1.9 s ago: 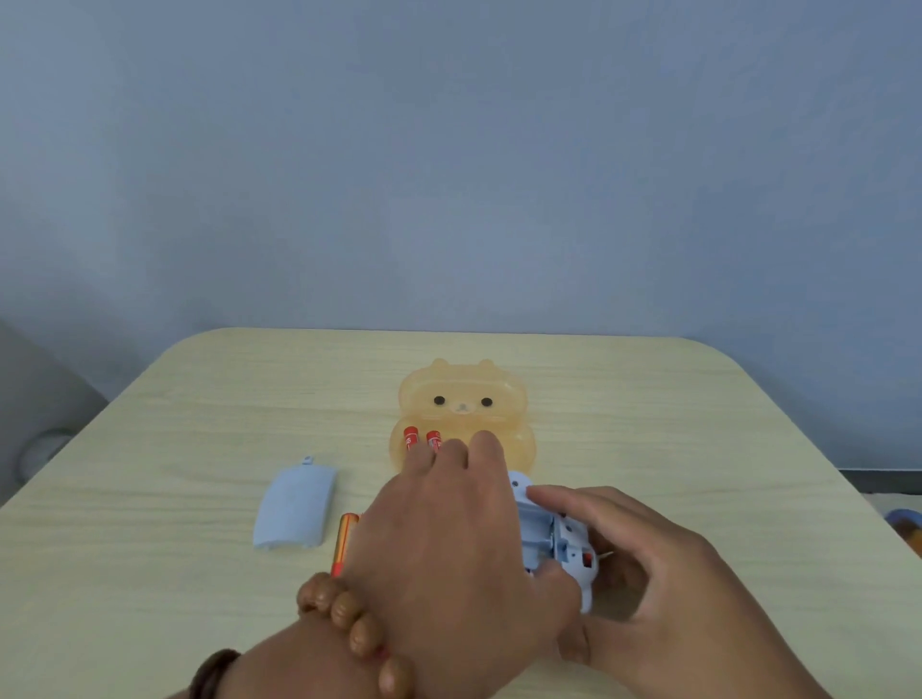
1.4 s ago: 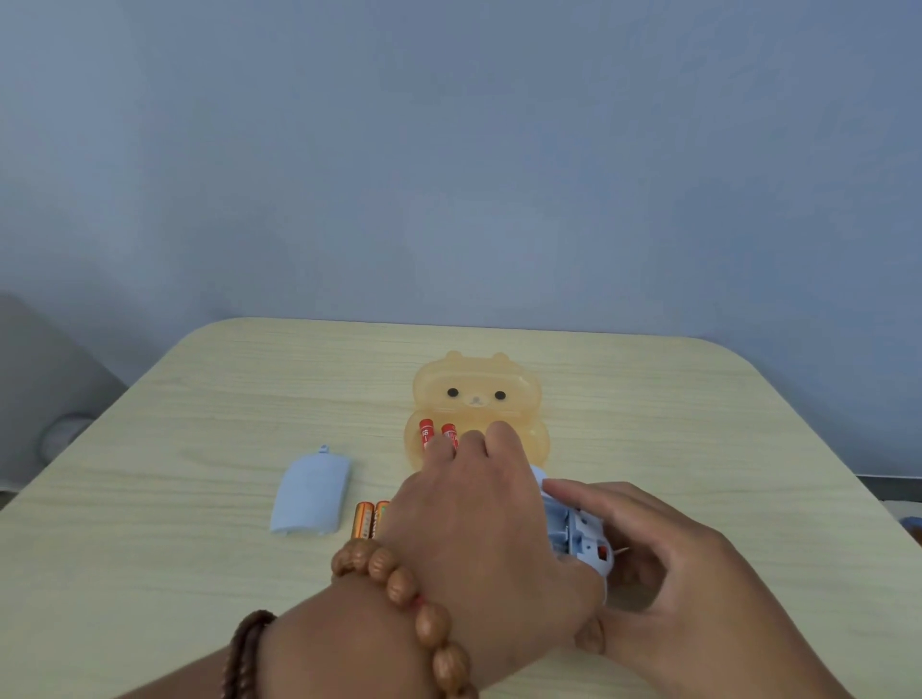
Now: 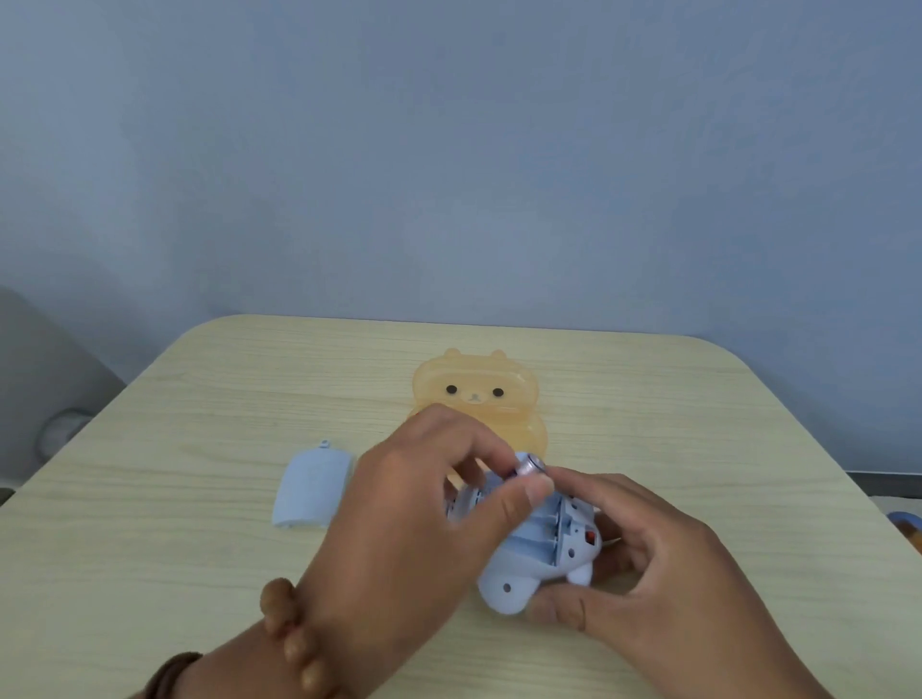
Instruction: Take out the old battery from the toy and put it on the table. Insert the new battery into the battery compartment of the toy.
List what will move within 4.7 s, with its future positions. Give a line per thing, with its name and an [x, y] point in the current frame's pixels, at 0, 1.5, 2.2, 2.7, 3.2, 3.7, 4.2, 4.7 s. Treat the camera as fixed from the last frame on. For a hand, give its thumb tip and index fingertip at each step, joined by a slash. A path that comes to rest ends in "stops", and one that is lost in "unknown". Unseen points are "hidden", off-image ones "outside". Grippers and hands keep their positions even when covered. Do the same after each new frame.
light blue airplane toy: [527, 545] [520, 526] [519, 528] [518, 532] [520, 533] [527, 554] [524, 549] [516, 541]
dark blue AA battery: [524, 467] [469, 436] stops
dark blue AA battery: hidden [416, 532] [416, 532] [419, 523] [418, 526] [540, 486] [494, 500] [490, 474]
left hand: [562, 492]/[529, 480] [483, 467]/[488, 415] [422, 534]/[446, 450] [421, 571]/[470, 483] [433, 579]/[438, 510] [587, 503]/[587, 485] [561, 507]/[556, 490] [558, 487]/[561, 472]
right hand: [526, 630]/[526, 491] [523, 629]/[533, 488] [521, 628]/[532, 485] [523, 634]/[528, 487] [524, 637]/[531, 492] [517, 624]/[522, 489] [515, 625]/[514, 485] [510, 620]/[509, 483]

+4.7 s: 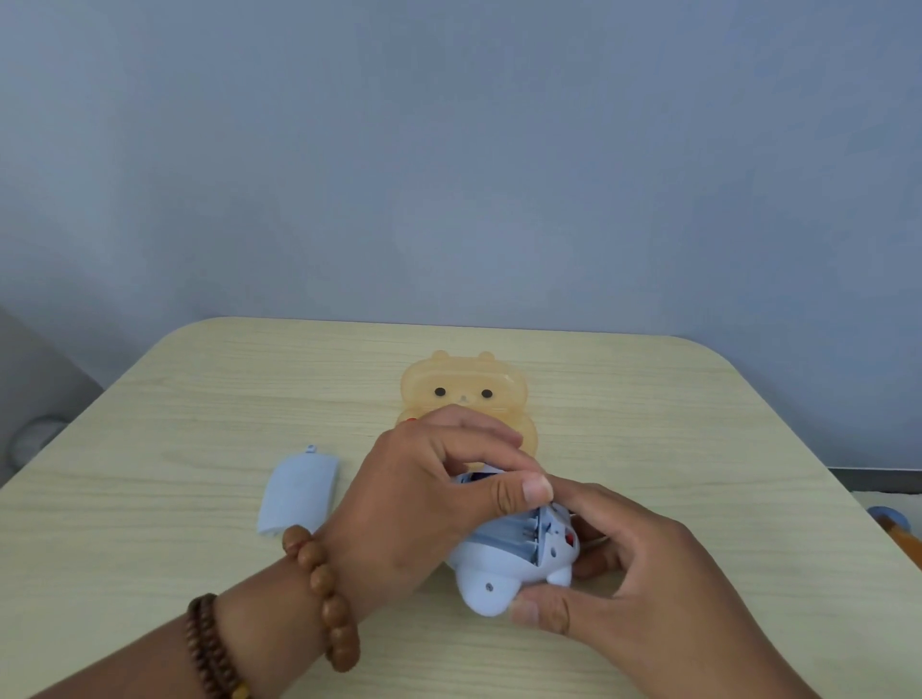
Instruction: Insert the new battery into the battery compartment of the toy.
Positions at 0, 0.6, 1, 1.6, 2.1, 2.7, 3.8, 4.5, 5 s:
light blue airplane toy: [507, 545] [511, 552] [514, 556] [506, 537] [516, 552] [517, 554] [506, 559] [509, 570] [512, 568]
dark blue AA battery: [480, 477] [491, 495] [503, 496] [508, 501] [504, 518] [504, 519] [504, 523] [511, 523] [525, 519]
orange AA battery: hidden hidden hidden hidden hidden hidden [400, 470] [500, 542] [509, 545]
left hand: [549, 489]/[551, 474] [562, 525]/[555, 490] [564, 529]/[551, 492] [511, 616]/[525, 465] [532, 624]/[532, 479] [533, 624]/[535, 480] [411, 486]/[447, 475] [497, 556]/[516, 515] [502, 561]/[497, 551]
right hand: [501, 626]/[499, 486] [505, 631]/[502, 499] [508, 625]/[505, 499] [520, 627]/[516, 488] [529, 498]/[529, 509] [521, 504]/[531, 508] [528, 636]/[525, 515] [528, 631]/[524, 518] [533, 625]/[525, 511]

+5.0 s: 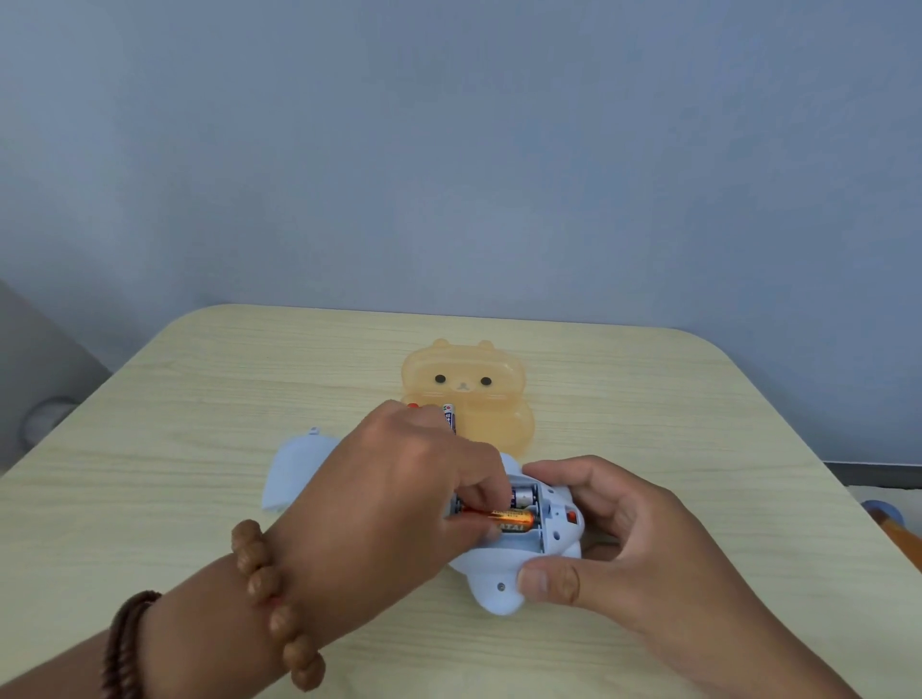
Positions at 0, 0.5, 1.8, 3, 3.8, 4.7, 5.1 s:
dark blue AA battery: [519, 496] [499, 496] [493, 498] [467, 498] hidden [492, 515] [488, 515]
orange AA battery: [503, 519] [492, 522] [490, 524] hidden hidden [493, 539] [488, 539]
orange AA battery: hidden hidden [357, 496] [521, 509] [527, 546] [503, 566] [490, 571]
left hand: [495, 535]/[491, 525] [488, 490]/[477, 445] [389, 538]/[389, 479] [522, 536]/[542, 498] [534, 557]/[539, 544] [513, 628]/[517, 471] [503, 635]/[504, 484]
right hand: [524, 595]/[519, 489] [518, 600]/[516, 491] [509, 599]/[514, 488] [516, 601]/[514, 494] [514, 612]/[511, 493] [514, 595]/[510, 497] [527, 549]/[512, 498]

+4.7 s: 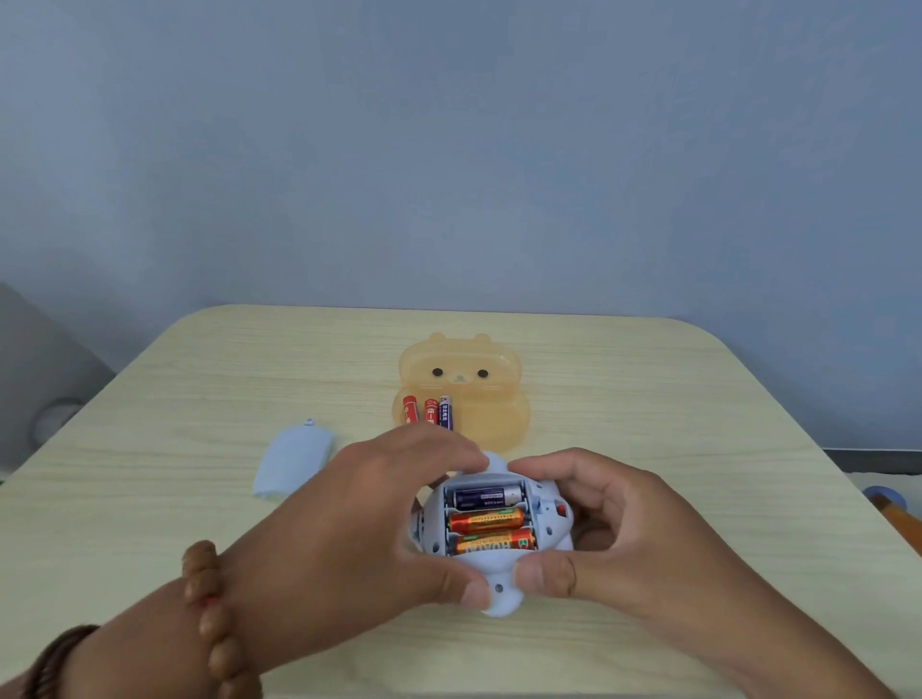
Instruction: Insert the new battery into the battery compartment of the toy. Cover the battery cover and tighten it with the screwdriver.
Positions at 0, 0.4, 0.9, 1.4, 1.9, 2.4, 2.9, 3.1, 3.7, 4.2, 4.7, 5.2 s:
light blue battery cover: [292, 460] [292, 460] [292, 460] [307, 445] [476, 466] [486, 494] [488, 504] [487, 505] [489, 511] [473, 512] [468, 520] [475, 524]
black-handled screwdriver: hidden hidden hidden hidden hidden hidden hidden hidden hidden hidden [612, 471] [603, 493]
left hand: [506, 604]/[509, 455] [497, 611]/[497, 467] [494, 574]/[493, 448] [338, 466]/[309, 407] [481, 526]/[511, 416] [495, 563]/[525, 425] [494, 567]/[502, 470] [492, 568]/[498, 473] [496, 565]/[510, 474] [509, 575]/[507, 477] [503, 574]/[504, 477] [513, 581]/[515, 475]
right hand: [508, 574]/[504, 481] [521, 531]/[506, 482] [515, 535]/[506, 480] [508, 526]/[505, 470] [520, 520]/[507, 465] [521, 525]/[502, 465] [541, 492]/[501, 470] [548, 471]/[499, 469] [537, 484]/[505, 462] [584, 452]/[576, 431] [621, 486]/[620, 497] [605, 487]/[598, 505]

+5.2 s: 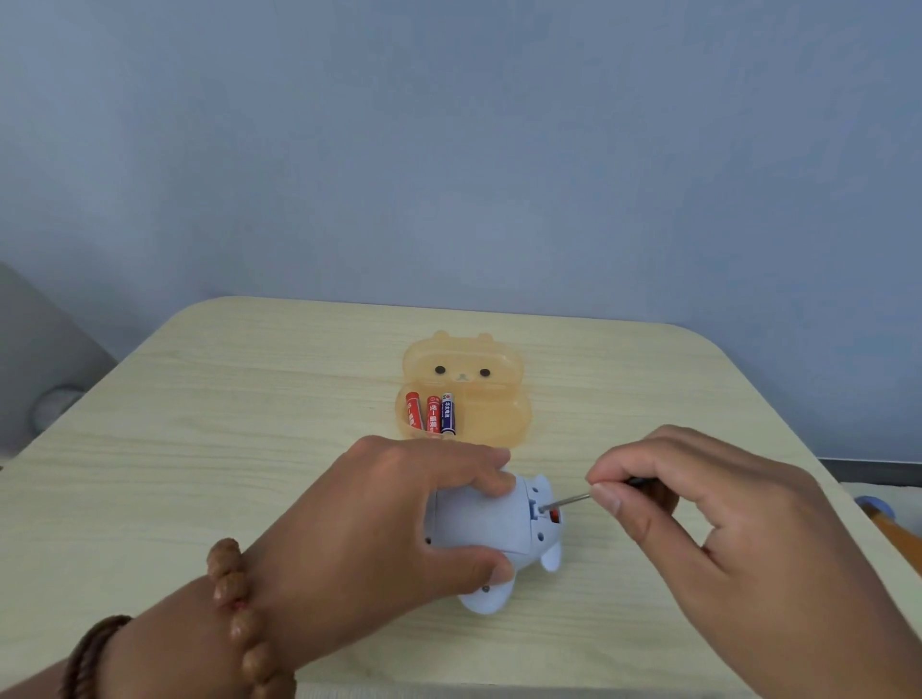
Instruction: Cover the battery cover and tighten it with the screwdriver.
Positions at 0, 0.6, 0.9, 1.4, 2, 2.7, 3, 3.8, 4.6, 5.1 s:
light blue airplane toy: [490, 533] [502, 530] [502, 529] [506, 534] [504, 528] [506, 528] [506, 530] [498, 528] [501, 530] [507, 528]
black-handled screwdriver: [605, 491] [565, 488] [578, 477] [582, 481] [576, 481] [603, 464] [593, 470] [596, 453] [598, 476] [613, 484]
left hand: [514, 575]/[519, 473] [524, 583]/[531, 469] [521, 589]/[532, 474] [531, 592]/[551, 480] [529, 587]/[538, 473] [530, 583]/[536, 469] [533, 583]/[537, 471] [531, 575]/[533, 473] [531, 581]/[533, 468] [529, 574]/[532, 473]
right hand: [607, 486]/[600, 503] [564, 473]/[530, 455] [583, 472]/[506, 432] [537, 480]/[500, 427] [569, 480]/[491, 443] [567, 474]/[507, 379] [569, 470]/[504, 399] [552, 466]/[513, 370] [574, 500]/[541, 467] [617, 498]/[623, 500]

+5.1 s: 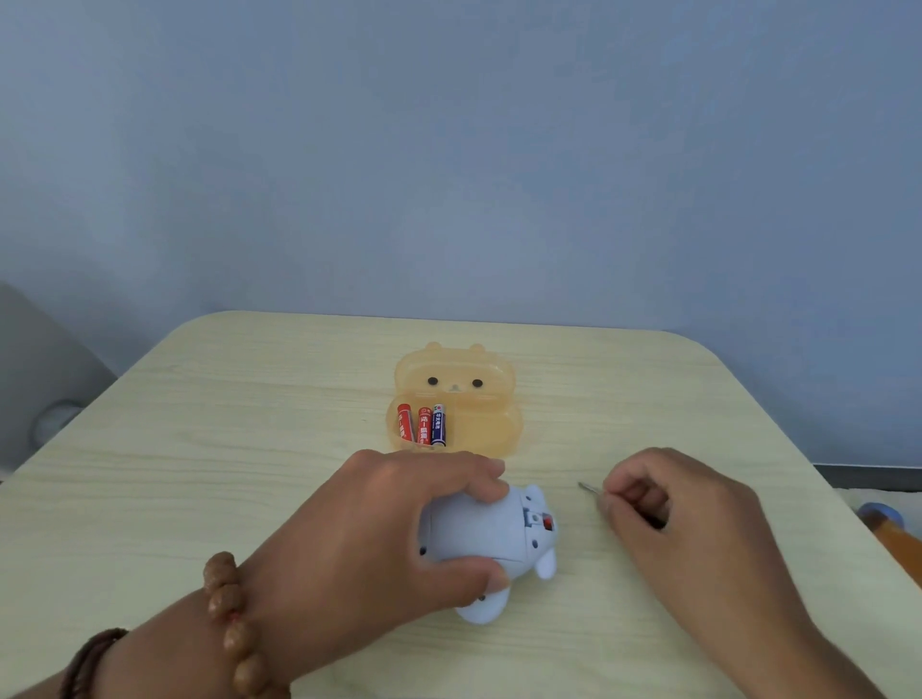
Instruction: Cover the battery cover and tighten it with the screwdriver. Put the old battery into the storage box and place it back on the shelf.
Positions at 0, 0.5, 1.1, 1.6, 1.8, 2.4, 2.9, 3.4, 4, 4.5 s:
light blue airplane toy: [486, 540] [480, 545] [454, 494] [362, 302] [362, 312] [352, 315] stops
dark blue AA battery: [438, 425] [438, 425] [438, 425] [438, 425] [438, 425] [438, 425] [438, 425] [413, 502] [414, 522] [411, 518]
black-handled screwdriver: [602, 494] hidden hidden hidden hidden [648, 526] stops
translucent orange bear storage box: [454, 401] [454, 401] [454, 401] [454, 401] [454, 401] [454, 401] [462, 420] [432, 480] [429, 513] [431, 508]
left hand: [511, 587]/[515, 484] [505, 573]/[522, 468] [444, 540]/[457, 423] [345, 313]/[348, 282] [347, 321]/[350, 295] [335, 324]/[331, 282] [401, 471]/[406, 442] [375, 554]/[365, 423] [386, 563]/[406, 445] [386, 571]/[401, 430]
right hand: [606, 509]/[611, 510] [528, 588]/[497, 513] [477, 609]/[464, 464] [375, 329]/[382, 297] [372, 335]/[381, 307] [385, 324]/[407, 278] [472, 356]/[454, 355] [460, 433]/[434, 419] [438, 552]/[433, 561] [444, 552]/[438, 437]

